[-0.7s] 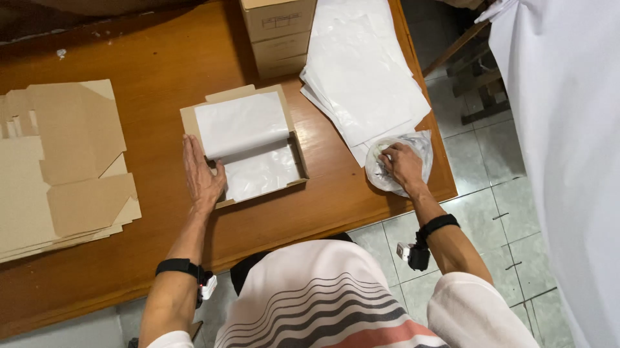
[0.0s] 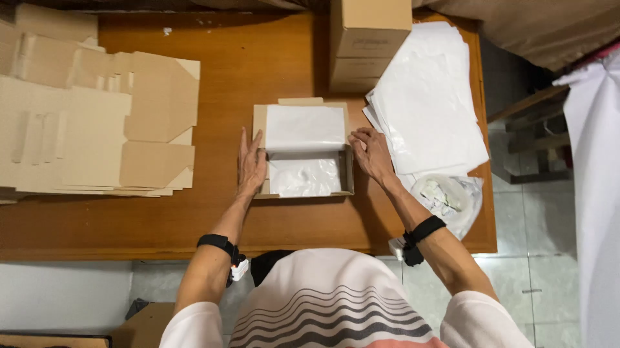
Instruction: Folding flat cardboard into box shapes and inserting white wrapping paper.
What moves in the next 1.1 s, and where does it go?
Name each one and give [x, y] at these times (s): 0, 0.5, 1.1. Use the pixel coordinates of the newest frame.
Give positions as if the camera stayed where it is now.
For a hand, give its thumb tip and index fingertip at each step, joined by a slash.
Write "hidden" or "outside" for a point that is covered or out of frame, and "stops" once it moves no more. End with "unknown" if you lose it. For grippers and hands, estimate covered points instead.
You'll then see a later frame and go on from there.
left hand: [261, 151]/[260, 130] [272, 145]/[267, 148] [269, 157]/[255, 144]
right hand: [352, 137]/[355, 133] [331, 142]/[334, 144] [328, 147]/[333, 128]

